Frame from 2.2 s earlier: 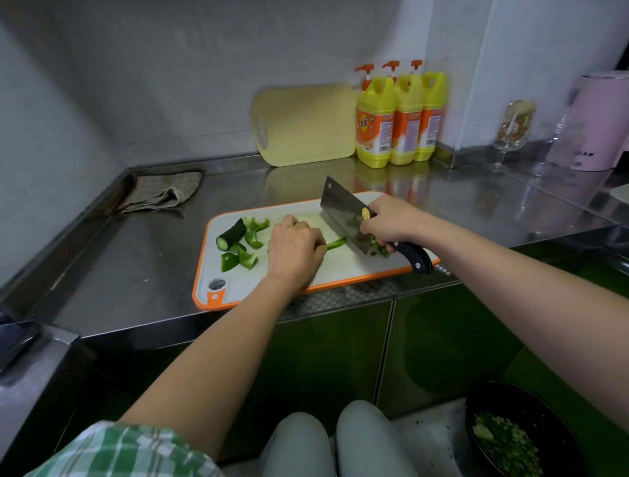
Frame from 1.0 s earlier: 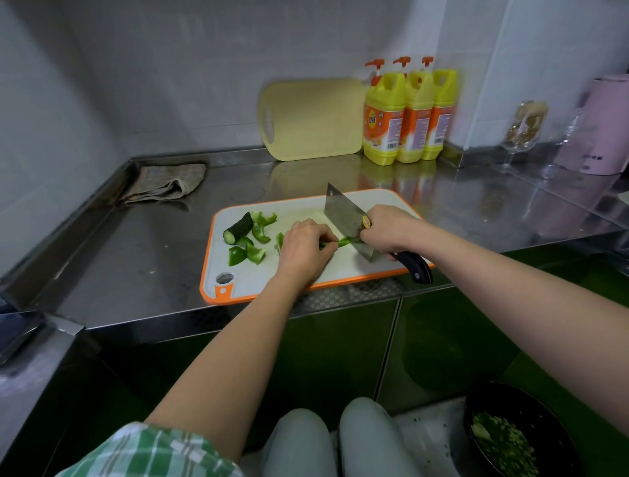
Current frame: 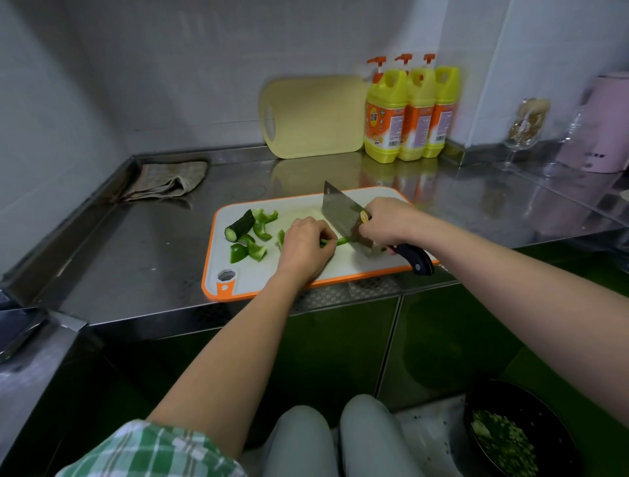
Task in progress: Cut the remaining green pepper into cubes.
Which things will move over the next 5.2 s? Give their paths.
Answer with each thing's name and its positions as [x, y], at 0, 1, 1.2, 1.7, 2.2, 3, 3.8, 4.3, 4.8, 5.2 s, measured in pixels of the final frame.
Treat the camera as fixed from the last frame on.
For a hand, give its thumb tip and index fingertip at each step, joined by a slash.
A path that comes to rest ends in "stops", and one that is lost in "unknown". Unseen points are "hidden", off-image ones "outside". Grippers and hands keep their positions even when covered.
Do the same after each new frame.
cleaver with black handle: [354, 220] [350, 212] [351, 219] [349, 211] [342, 218] [344, 214] [342, 218] [341, 212] [335, 220] [338, 225]
bunch of green pepper strips: [337, 241] [332, 242] [333, 243] [332, 241] [333, 242] [327, 243] stops
left hand: [333, 238]/[332, 239] [331, 239]/[329, 234] [329, 240]/[326, 242] [330, 240]/[327, 233] [327, 240]/[326, 242] [330, 242]/[324, 232] [329, 243]/[327, 241] [330, 243]/[325, 232] [325, 242]/[325, 239] [321, 239]/[319, 243]
right hand: [371, 226]/[372, 234] [363, 223]/[368, 229] [369, 226]/[370, 234] [362, 221]/[366, 228] [358, 230]/[360, 236] [358, 226]/[361, 232] [359, 227]/[361, 236] [355, 224]/[357, 230] [350, 233]/[351, 240] [356, 234]/[360, 243]

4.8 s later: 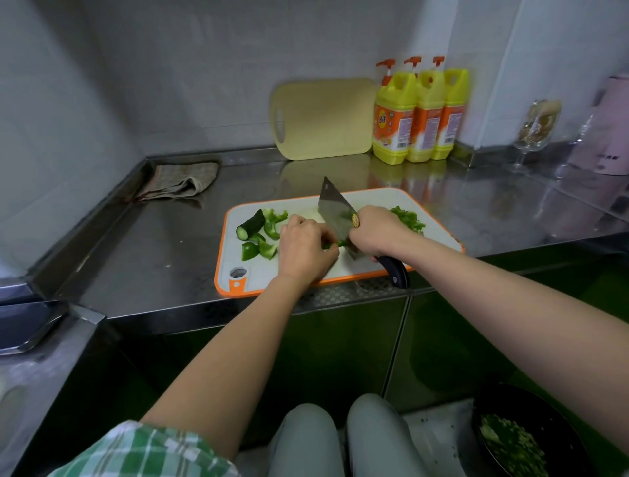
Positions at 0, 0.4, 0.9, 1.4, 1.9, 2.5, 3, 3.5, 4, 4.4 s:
left hand: [334, 241]/[334, 238] [330, 238]/[328, 242] [330, 243]/[331, 241] [330, 241]/[331, 240] [330, 241]/[330, 241] [330, 241]/[330, 239] [330, 239]/[329, 237] [321, 239]/[319, 242] [329, 239]/[324, 239] [320, 239]/[321, 241]

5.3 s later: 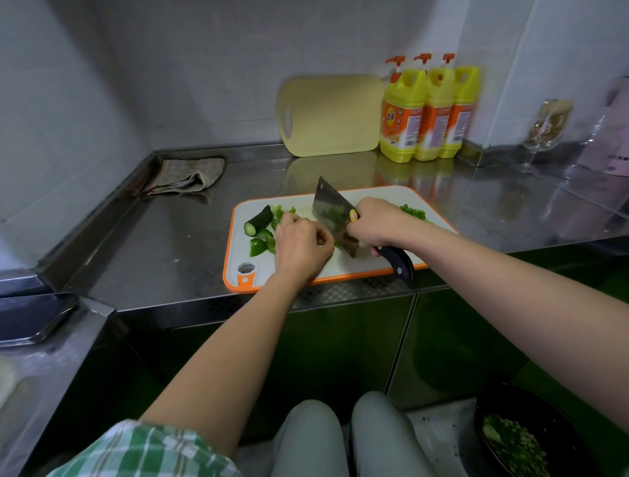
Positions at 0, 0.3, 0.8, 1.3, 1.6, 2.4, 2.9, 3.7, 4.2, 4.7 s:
cleaver with black handle: [343, 217] [339, 220] [361, 201] [385, 221] [397, 208] [323, 228] [308, 231] [346, 204] [377, 213] [372, 208]
bunch of green pepper strips: [335, 242] [339, 240] [347, 236] hidden hidden hidden hidden hidden hidden hidden
bunch of green pepper strips: hidden hidden hidden hidden hidden [337, 229] [334, 227] [341, 245] [337, 228] [334, 221]
left hand: [325, 234]/[324, 241] [325, 235]/[324, 241] [329, 226]/[326, 231] [325, 229]/[327, 225] [331, 225]/[333, 227] [306, 213]/[311, 232] [286, 213]/[293, 232] [324, 193]/[339, 212] [335, 236]/[323, 234] [316, 224]/[310, 230]
right hand: [358, 225]/[361, 233] [355, 231]/[357, 238] [370, 213]/[371, 220] [398, 234]/[395, 236] [404, 214]/[405, 228] [359, 198]/[346, 194] [332, 227]/[346, 213] [356, 218]/[355, 223] [391, 224]/[387, 234] [381, 214]/[380, 225]

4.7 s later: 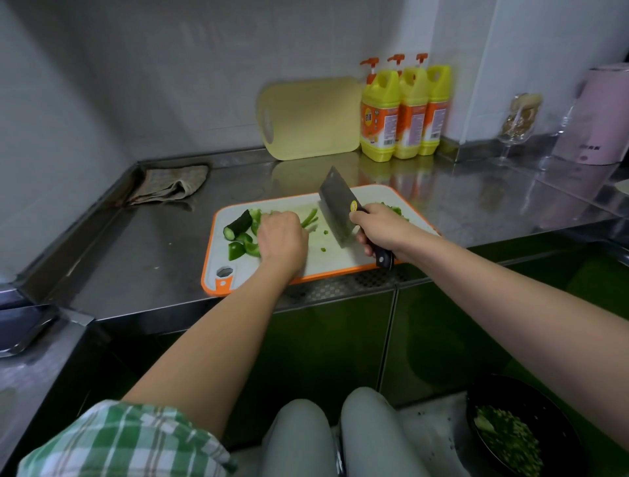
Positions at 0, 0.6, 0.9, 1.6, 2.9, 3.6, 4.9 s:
cleaver with black handle: [344, 208] [371, 214] [354, 203] [345, 206] [335, 215] stops
bunch of green pepper strips: [309, 221] [318, 222] [326, 235] [327, 234] [326, 236] [326, 235] [321, 237]
left hand: [292, 225]/[288, 232] [299, 223]/[297, 236] [308, 231]/[305, 235] [317, 231]/[322, 229] [315, 230]/[321, 228] [316, 231]/[317, 231] [315, 234]/[316, 233]
right hand: [353, 213]/[353, 223] [381, 218]/[378, 227] [363, 208]/[364, 219] [362, 211]/[365, 217] [352, 221]/[354, 226] [348, 223]/[353, 227] [344, 225]/[347, 229]

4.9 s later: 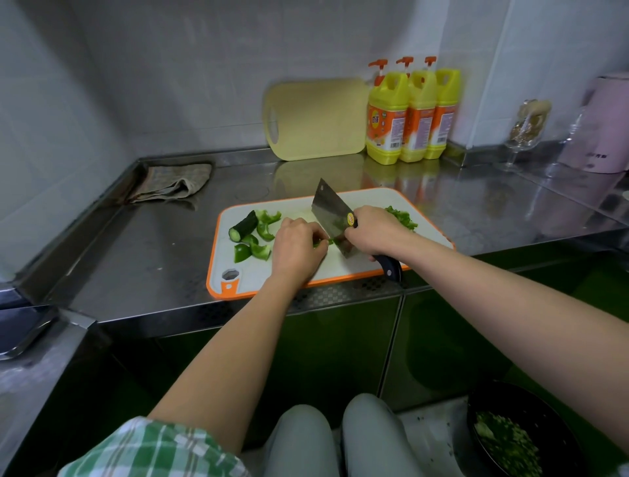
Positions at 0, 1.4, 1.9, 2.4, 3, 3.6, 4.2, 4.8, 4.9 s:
right hand: [353, 229]/[357, 233] [349, 221]/[355, 229] [348, 224]/[353, 229] [352, 223]/[359, 226] [354, 220]/[359, 225] [346, 218]/[351, 225] stops

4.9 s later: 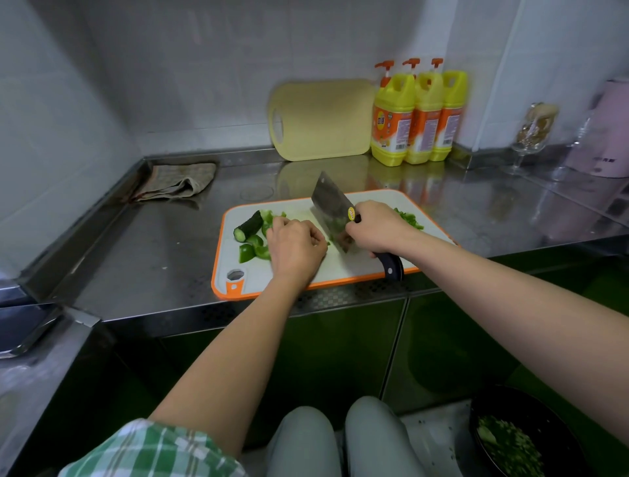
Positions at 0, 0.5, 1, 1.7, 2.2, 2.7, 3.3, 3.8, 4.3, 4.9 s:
cleaver with black handle: [340, 213] [339, 218] [336, 222] [334, 222] [332, 229] [355, 213] [379, 218] [351, 213] [340, 224] [342, 231]
green pepper chunk: [262, 252] [262, 252] [262, 252] hidden hidden hidden [322, 241] [324, 243] stops
left hand: [316, 236]/[320, 241] [317, 237]/[319, 243] [319, 234]/[320, 238] [312, 238]/[313, 237] [308, 246]/[302, 232] [301, 241]/[279, 228] [324, 231]/[309, 239] [327, 248]/[317, 231] [332, 246]/[318, 239] [332, 244]/[320, 238]
right hand: [354, 222]/[360, 227] [352, 228]/[357, 234] [354, 230]/[356, 237] [348, 231]/[349, 237] [347, 238]/[347, 245] [367, 226]/[368, 232] [387, 228]/[387, 234] [367, 224]/[371, 230] [353, 232]/[358, 237] [363, 239]/[364, 247]

